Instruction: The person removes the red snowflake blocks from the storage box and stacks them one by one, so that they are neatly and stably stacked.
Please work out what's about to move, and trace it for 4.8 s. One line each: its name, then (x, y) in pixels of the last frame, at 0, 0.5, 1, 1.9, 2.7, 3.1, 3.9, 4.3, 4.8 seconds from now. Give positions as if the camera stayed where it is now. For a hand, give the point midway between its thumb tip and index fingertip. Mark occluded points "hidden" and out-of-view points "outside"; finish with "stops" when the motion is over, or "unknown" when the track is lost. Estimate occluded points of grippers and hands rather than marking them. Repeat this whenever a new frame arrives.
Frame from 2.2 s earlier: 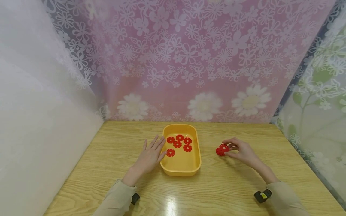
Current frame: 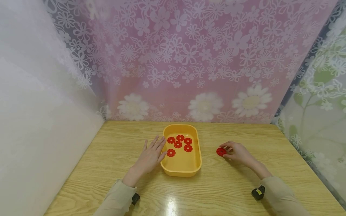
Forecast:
right hand: (225, 151) (224, 143) (209, 138) (181, 144) (175, 151) (176, 155) (178, 157) (177, 158) (176, 160)

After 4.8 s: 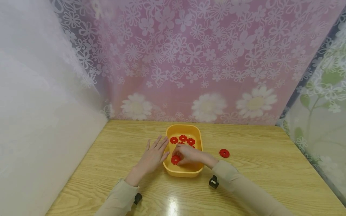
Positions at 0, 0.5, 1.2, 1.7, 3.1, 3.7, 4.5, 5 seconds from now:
red snowflake block: (176, 160) (181, 151) (196, 144) (206, 143) (226, 151) stops
right hand: (179, 160) (184, 152) (199, 145) (208, 144) (228, 151) (228, 153) (228, 149) (224, 140)

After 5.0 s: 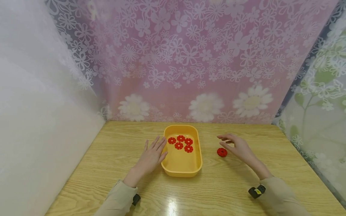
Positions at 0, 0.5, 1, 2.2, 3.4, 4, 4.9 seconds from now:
red snowflake block: (189, 149) (189, 149) (189, 149) (188, 148) (184, 146) (186, 145) (208, 143)
right hand: (221, 140) (204, 135) (189, 137) (191, 149) (187, 147) (188, 146) (211, 143)

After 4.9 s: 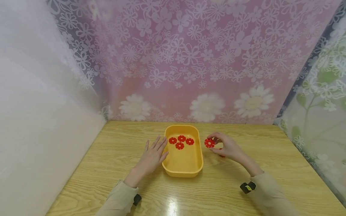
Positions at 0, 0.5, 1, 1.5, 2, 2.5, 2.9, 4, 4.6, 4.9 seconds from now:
red snowflake block: (209, 143) (224, 145) (225, 150) stops
right hand: (212, 144) (226, 146) (228, 150) (227, 152) (227, 152) (227, 151) (227, 152) (225, 141) (205, 136) (192, 137)

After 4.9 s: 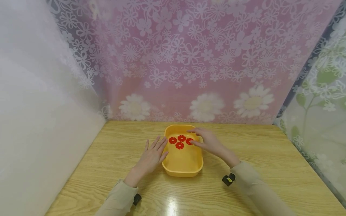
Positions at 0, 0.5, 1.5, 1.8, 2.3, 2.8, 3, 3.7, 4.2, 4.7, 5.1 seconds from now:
red snowflake block: (180, 145) (180, 145) (180, 147) (180, 148) (181, 149) (182, 150) (181, 150) (181, 145) (185, 144) (198, 141) (211, 141)
right hand: (192, 137) (183, 139) (182, 147) (184, 149) (185, 149) (185, 150) (185, 150) (183, 146) (188, 144) (200, 142) (214, 142)

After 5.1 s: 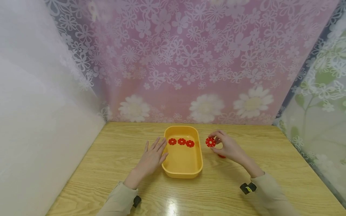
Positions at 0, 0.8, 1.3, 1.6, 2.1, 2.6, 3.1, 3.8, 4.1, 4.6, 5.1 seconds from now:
red snowflake block: (210, 142) (226, 147) (226, 153) (225, 154) (225, 153) (225, 153) (224, 153) (223, 154) (223, 154) hidden hidden
right hand: (213, 143) (228, 148) (228, 153) (228, 154) (227, 154) (227, 153) (227, 152) (220, 140) (209, 136) (193, 136) (189, 139)

